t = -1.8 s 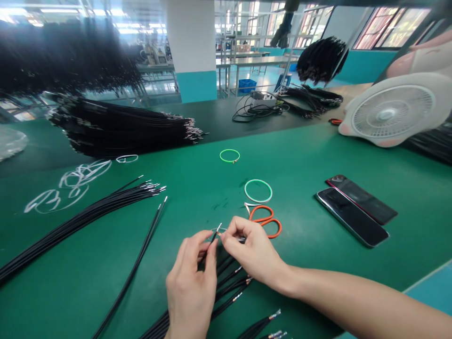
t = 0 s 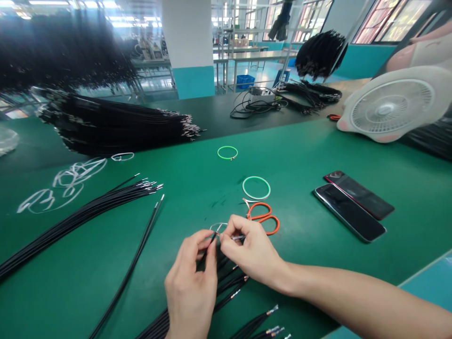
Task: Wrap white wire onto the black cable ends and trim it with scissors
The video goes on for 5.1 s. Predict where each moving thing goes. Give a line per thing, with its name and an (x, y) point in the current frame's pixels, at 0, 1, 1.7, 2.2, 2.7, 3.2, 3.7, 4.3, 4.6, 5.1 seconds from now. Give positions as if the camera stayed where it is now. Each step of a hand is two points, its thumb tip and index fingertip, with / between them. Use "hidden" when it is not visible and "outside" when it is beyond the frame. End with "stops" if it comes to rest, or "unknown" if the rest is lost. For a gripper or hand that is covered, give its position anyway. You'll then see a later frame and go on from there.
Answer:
black cable with metal tip: (210, 242) (215, 241) (211, 238) (211, 237) (211, 239) (210, 239) (219, 242) (223, 247) stops
thin white wire: (219, 226) (219, 224) (216, 223) (215, 223) (217, 221) (217, 221) (214, 223) (213, 231) (211, 236) (213, 237)
left hand: (213, 242)/(212, 232) (216, 235)/(212, 229) (210, 229)/(211, 229) (212, 231)/(205, 223) (209, 231)/(208, 232) (208, 233)/(210, 236) (215, 242)/(219, 242) (218, 253)/(227, 248) (217, 251)/(228, 248) (218, 247)/(227, 247)
right hand: (225, 238)/(230, 244) (220, 234)/(226, 244) (217, 233)/(222, 244) (218, 231)/(223, 242) (217, 233)/(224, 246) (216, 233)/(218, 243) (226, 222)/(214, 209) (219, 238)/(232, 246) (220, 237)/(229, 246) (227, 244)/(229, 246)

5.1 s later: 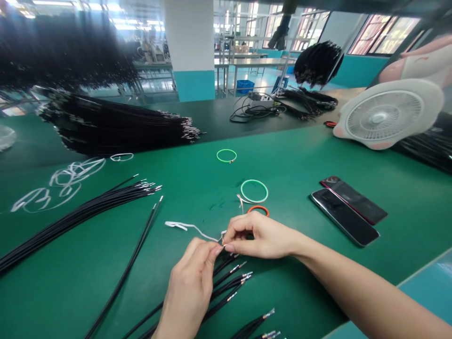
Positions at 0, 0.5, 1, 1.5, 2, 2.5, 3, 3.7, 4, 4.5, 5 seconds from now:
orange-handled scissors: (258, 211) (264, 229) (268, 245) (257, 243) (256, 244) (254, 243) (252, 232) (257, 222) stops
black cable with metal tip: (220, 248) (219, 243) (216, 246) (220, 248) (222, 250) (223, 251) (217, 251) (221, 258) (221, 253) (213, 262) (189, 283)
thin white wire: (212, 238) (216, 234) (218, 234) (218, 239) (218, 241) (217, 241) (202, 224) stops
left hand: (216, 249)/(225, 250) (222, 243)/(222, 237) (226, 242)/(223, 239) (227, 246)/(227, 243) (230, 247)/(229, 246) (229, 246)/(229, 245) (230, 252)/(225, 249) (224, 249)/(225, 257) (224, 249)/(225, 258) (228, 256)/(236, 253) (193, 236)/(201, 225)
right hand: (226, 246)/(227, 249) (242, 231)/(240, 233) (280, 242)/(252, 237) (248, 243)/(250, 236) (247, 238)/(249, 236) (245, 237)/(249, 235) (250, 225)/(242, 222) (229, 249)/(230, 253) (230, 255)/(224, 245) (222, 230)/(218, 227) (208, 226)/(210, 230)

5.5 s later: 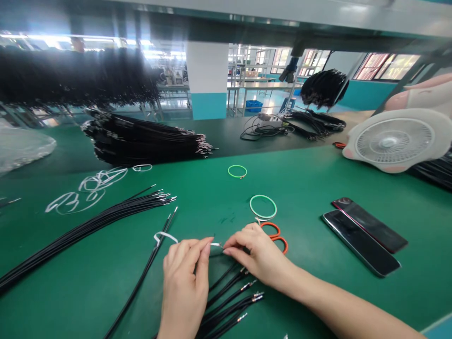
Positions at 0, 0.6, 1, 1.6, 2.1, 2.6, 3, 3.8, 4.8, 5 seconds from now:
black cable with metal tip: (146, 271) (146, 271) (146, 271) (146, 271) (146, 271) (146, 271) (167, 228) (218, 244) (218, 251) (220, 252)
thin white wire: (220, 245) (225, 236) (223, 234) (228, 250) (218, 241) (218, 246) (237, 231) (246, 223) (254, 227) (255, 227)
left hand: (207, 250)/(212, 240) (182, 235)/(182, 230) (119, 176)/(104, 170) (217, 251)/(222, 252) (208, 250)/(217, 250) (210, 249)/(217, 252) (171, 240)/(169, 237) (219, 246)/(224, 236) (216, 255)/(208, 244) (216, 256)/(209, 245)
right hand: (225, 252)/(226, 253) (228, 240)/(229, 248) (226, 238)/(226, 245) (229, 254)/(228, 260) (224, 246)/(221, 248) (218, 254)/(217, 258) (224, 240)/(225, 247) (230, 229)/(230, 237) (224, 241)/(224, 248) (224, 242)/(225, 252)

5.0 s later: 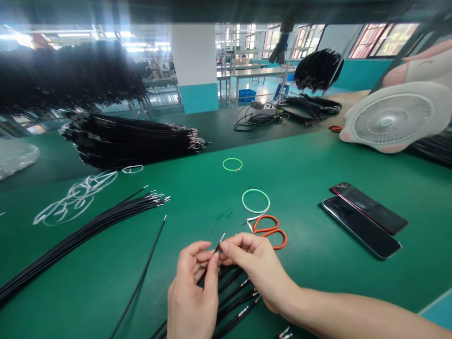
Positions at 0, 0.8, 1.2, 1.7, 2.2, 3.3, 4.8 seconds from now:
black cable with metal tip: (215, 251) (218, 248) (216, 248) (213, 247) (213, 247) (213, 251) (228, 270)
left hand: (214, 255)/(205, 244) (218, 256)/(221, 239) (219, 252)/(216, 241) (211, 244)/(210, 240) (212, 243)/(212, 239) (212, 244)/(214, 245) (221, 272)/(230, 274)
right hand: (220, 241)/(222, 250) (220, 240)/(220, 248) (219, 242)/(216, 249) (216, 243)/(213, 243) (216, 245)/(220, 256) (217, 247)/(219, 258) (227, 255)/(238, 268)

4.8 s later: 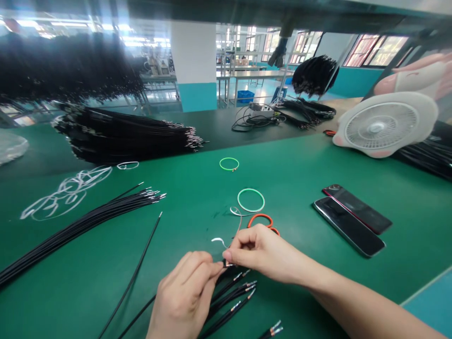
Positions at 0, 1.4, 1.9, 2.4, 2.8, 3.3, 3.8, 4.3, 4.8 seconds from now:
orange-handled scissors: (262, 223) (262, 223) (270, 244) (264, 259) (260, 261) (255, 248) (250, 225) stops
black cable with metal tip: (222, 266) (224, 261) (227, 258) (228, 261) (229, 261) (227, 261) (224, 266) (217, 255) (195, 284)
black cable with metal tip: (134, 275) (134, 275) (134, 275) (134, 275) (134, 275) (134, 275) (134, 275) (134, 275) (155, 234)
thin white wire: (238, 226) (233, 225) (234, 231) (238, 234) (239, 233) (221, 214) (221, 214) (221, 214) (208, 220)
left hand: (215, 269)/(224, 270) (221, 265)/(230, 266) (231, 259)/(230, 257) (231, 265)/(232, 262) (231, 266)/(232, 266) (229, 263)/(232, 261) (226, 266)/(227, 268) (225, 262)/(232, 268) (149, 237)/(148, 238)
right hand: (222, 251)/(232, 265) (230, 254)/(230, 261) (273, 240)/(253, 227) (253, 275)/(258, 253) (250, 266)/(255, 254) (249, 247)/(246, 242) (228, 253)/(238, 258) (232, 260)/(229, 251) (212, 226)/(213, 230)

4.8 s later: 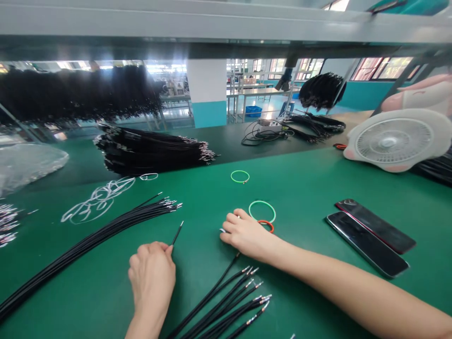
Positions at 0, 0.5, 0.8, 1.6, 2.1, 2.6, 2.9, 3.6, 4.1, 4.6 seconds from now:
black cable with metal tip: (174, 241) (210, 260) (207, 259) (215, 253) (219, 252) (225, 256) (227, 255) (224, 253) (220, 251) (219, 249)
thin white wire: (222, 230) (231, 252) (227, 255) (247, 240) (242, 255) (247, 254) (246, 254) (242, 253) (237, 257) (238, 256)
left hand: (168, 243)/(166, 244) (227, 253)/(223, 252) (221, 252)/(222, 254) (217, 258)/(220, 244) (217, 255)/(210, 246) (222, 264)/(224, 255) (223, 264)/(229, 255) (223, 258)/(223, 249) (219, 248)/(218, 252) (219, 249)/(218, 247)
right hand: (226, 236)/(227, 240) (231, 254)/(222, 258) (225, 262)/(217, 258) (230, 265)/(224, 267) (230, 260)/(226, 265) (227, 254)/(233, 264) (227, 252)/(233, 262) (225, 250)/(227, 260) (222, 254)/(224, 265) (224, 255)/(225, 267)

